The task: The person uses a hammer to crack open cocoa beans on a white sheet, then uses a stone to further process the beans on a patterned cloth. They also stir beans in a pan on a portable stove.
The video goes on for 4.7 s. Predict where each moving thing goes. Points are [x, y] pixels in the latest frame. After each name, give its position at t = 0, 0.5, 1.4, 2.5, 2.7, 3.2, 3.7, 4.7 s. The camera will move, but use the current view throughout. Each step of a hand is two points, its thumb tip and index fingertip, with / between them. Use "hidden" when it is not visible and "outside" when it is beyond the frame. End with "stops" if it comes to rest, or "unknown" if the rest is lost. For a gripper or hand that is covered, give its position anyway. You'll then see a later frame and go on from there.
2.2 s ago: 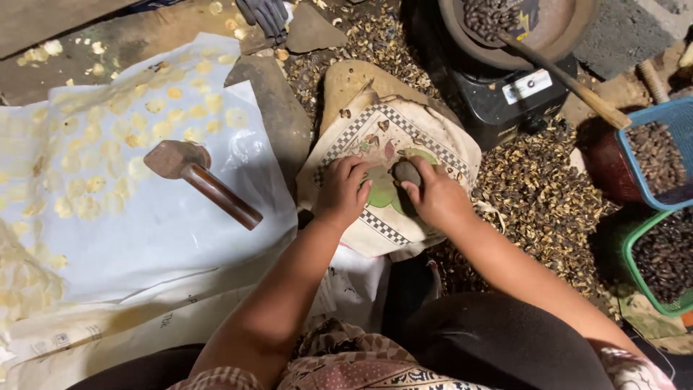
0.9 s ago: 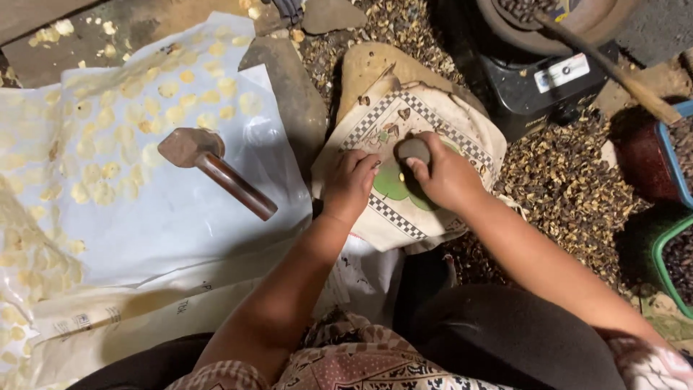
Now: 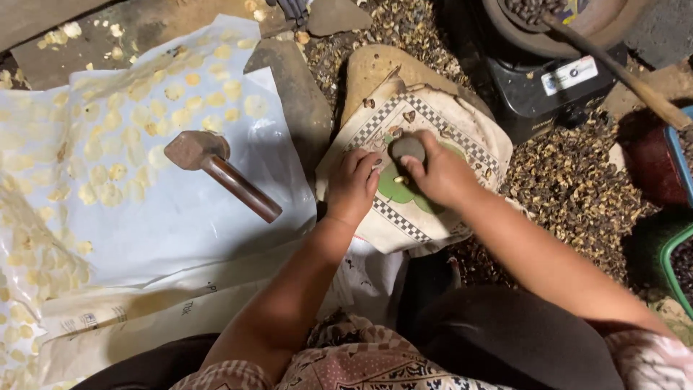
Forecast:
round grey stone: [408, 149] [414, 162] [403, 161] [387, 152] [422, 138] [423, 152] [427, 148] [408, 146]
left hand: [379, 171]/[380, 157] [387, 173]/[385, 161] [389, 172]/[382, 163] [361, 170]/[360, 161] [369, 167]/[366, 159] [395, 176]/[382, 148] [408, 199]/[379, 147] [397, 200]/[370, 148]
right hand: [406, 164]/[412, 137] [413, 177]/[416, 149] [406, 178]/[409, 149] [390, 169]/[392, 143] [413, 147]/[424, 123] [420, 166]/[426, 137] [423, 158]/[433, 137] [415, 154]/[406, 130]

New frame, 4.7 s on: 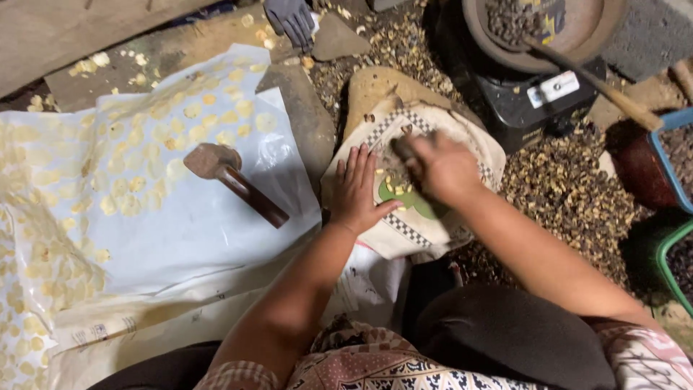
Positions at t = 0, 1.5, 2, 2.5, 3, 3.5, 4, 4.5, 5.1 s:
round grey stone: [409, 149] [450, 131] stops
metal hammer with brown handle: [230, 178] [230, 178] [230, 178] [230, 178] [230, 178] [230, 178] [308, 164] [313, 135] [289, 85]
handful of pale shelled kernels: [395, 186] [402, 181] [376, 207] [367, 200] [368, 185] [90, 163] hidden hidden hidden
left hand: [400, 203]/[374, 153] [367, 181]/[373, 195] [372, 187]/[374, 197] [363, 184]/[366, 188] [368, 165]/[373, 167] [92, 123]/[119, 121] [289, 159]/[290, 156] [272, 153]/[274, 147] [289, 145]/[282, 142]
right hand: [416, 157]/[407, 135] [410, 204]/[413, 199] [404, 205]/[399, 193] [384, 182]/[391, 175] [434, 162]/[430, 150] [277, 179]/[280, 155] [314, 175]/[338, 174] [318, 150]/[342, 142] [311, 123]/[313, 137]

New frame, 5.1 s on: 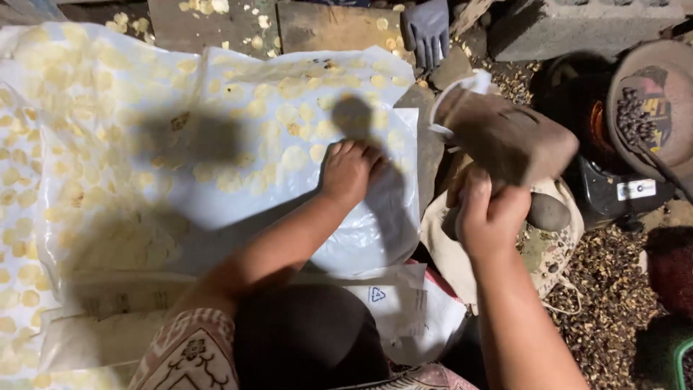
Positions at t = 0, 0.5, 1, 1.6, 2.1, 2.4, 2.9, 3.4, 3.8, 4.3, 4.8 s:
metal hammer with brown handle: [504, 141] [416, 146] [390, 147] [389, 161] [374, 164] [388, 145] [431, 127] [347, 161] [338, 155] [335, 139] [323, 168]
left hand: [381, 165]/[374, 159] [349, 162]/[354, 146] [341, 167]/[345, 160] [336, 170]/[332, 165] [332, 173]/[324, 171] [321, 181]/[320, 170] [332, 166]/[323, 163] [283, 176]/[279, 169] [298, 197]/[286, 175] [297, 177]/[291, 168] [262, 156]/[257, 154]
right hand: [467, 171]/[459, 184] [405, 160]/[421, 163] [383, 176]/[407, 179] [378, 176]/[398, 180] [374, 185]/[391, 186] [378, 166]/[400, 163] [407, 161]/[411, 156] [344, 181]/[370, 171] [336, 174]/[360, 170] [338, 166]/[361, 173] [327, 190]/[350, 184]

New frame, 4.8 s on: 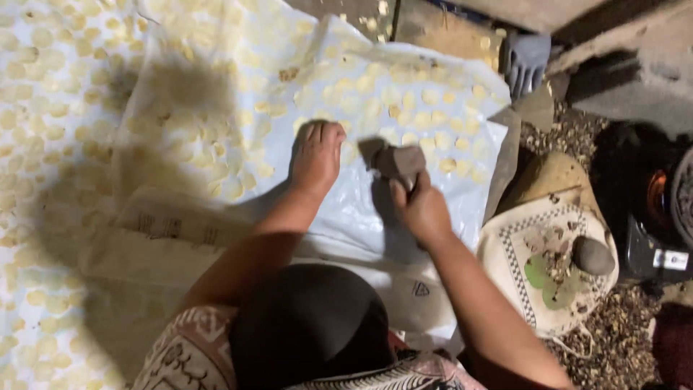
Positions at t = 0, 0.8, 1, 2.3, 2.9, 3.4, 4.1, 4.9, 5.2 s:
metal hammer with brown handle: [401, 167] [396, 171] [424, 141] [373, 168] [391, 149] [357, 180] [382, 201] [451, 217] [451, 217]
white plastic sheet with flattened chips: [363, 141] [363, 141] [363, 141] [363, 141] [363, 141] [361, 161] [356, 152] [361, 116] [368, 95]
left hand: [347, 139]/[341, 136] [346, 173]/[345, 168] [359, 176]/[349, 166] [306, 159]/[306, 150] [337, 168]/[332, 152] [304, 146]/[292, 115] [314, 150]/[303, 120] [331, 117]/[323, 78] [374, 164]/[370, 104]
right hand: [395, 188]/[415, 188] [388, 187]/[410, 187] [414, 175]/[426, 181] [369, 191]/[393, 189] [386, 179]/[403, 189] [352, 197]/[374, 188] [379, 219]/[400, 217] [463, 276]/[480, 269] outside/[647, 389]

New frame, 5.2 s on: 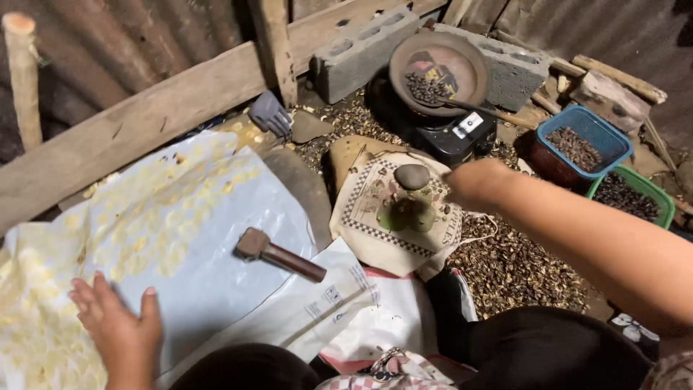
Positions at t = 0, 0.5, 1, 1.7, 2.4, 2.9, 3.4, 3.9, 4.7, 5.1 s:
round grey stone: [412, 175] [412, 175] [412, 175] [412, 175] [412, 175] [412, 175] [412, 175] [395, 173] [395, 199] [406, 187]
wooden-handled ladle: [489, 112] [489, 112] [489, 112] [477, 94] [480, 76] [448, 87] stops
handful of dark roasted beans: hidden hidden hidden hidden hidden [423, 76] [414, 84] [378, 191] stops
left hand: [152, 294]/[98, 276] [376, 274]/[376, 219] [342, 304]/[348, 260] [342, 307]/[348, 266] [325, 284]/[337, 267] unknown
right hand: [449, 205]/[456, 196] [399, 201]/[390, 181] [472, 198]/[475, 191] [494, 105]/[515, 123] [489, 108]/[481, 108] [414, 83]/[434, 67] [415, 84]/[418, 83] [400, 175]/[393, 158] [400, 199]/[394, 183] [405, 187]/[407, 176]

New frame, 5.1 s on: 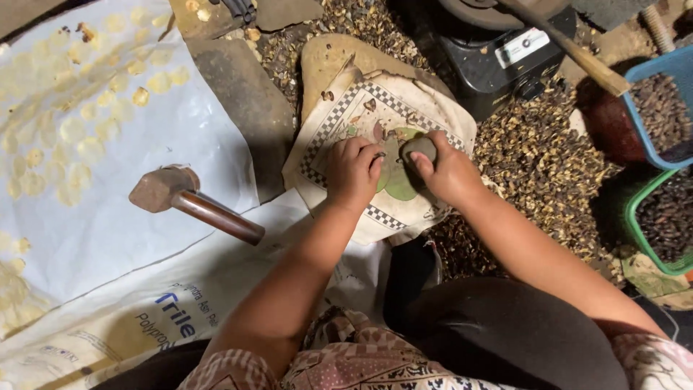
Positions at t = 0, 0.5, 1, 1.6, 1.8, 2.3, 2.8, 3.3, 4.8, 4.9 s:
round grey stone: [418, 152] [403, 173] [401, 158] [383, 163] [402, 151] [386, 154] [381, 146] [421, 157] [381, 145] [382, 152]
handful of dark roasted beans: [379, 156] [370, 159] [373, 161] [365, 165] [363, 166] [365, 166] [354, 162] [364, 155] [345, 156] [335, 167]
left hand: [383, 162]/[383, 153] [373, 163]/[372, 151] [374, 164]/[372, 154] [374, 171]/[370, 152] [366, 168]/[367, 152] [373, 173]/[364, 155] [360, 169]/[356, 161] [369, 167]/[363, 154] [349, 163]/[341, 149] [344, 167]/[338, 154]
right hand: [413, 163]/[423, 143] [404, 188]/[407, 162] [399, 172]/[404, 144] [388, 178]/[388, 152] [397, 165]/[403, 138] [386, 173]/[388, 143] [383, 160]/[388, 139] [424, 170]/[428, 150] [383, 157]/[392, 138] [386, 165]/[392, 144]

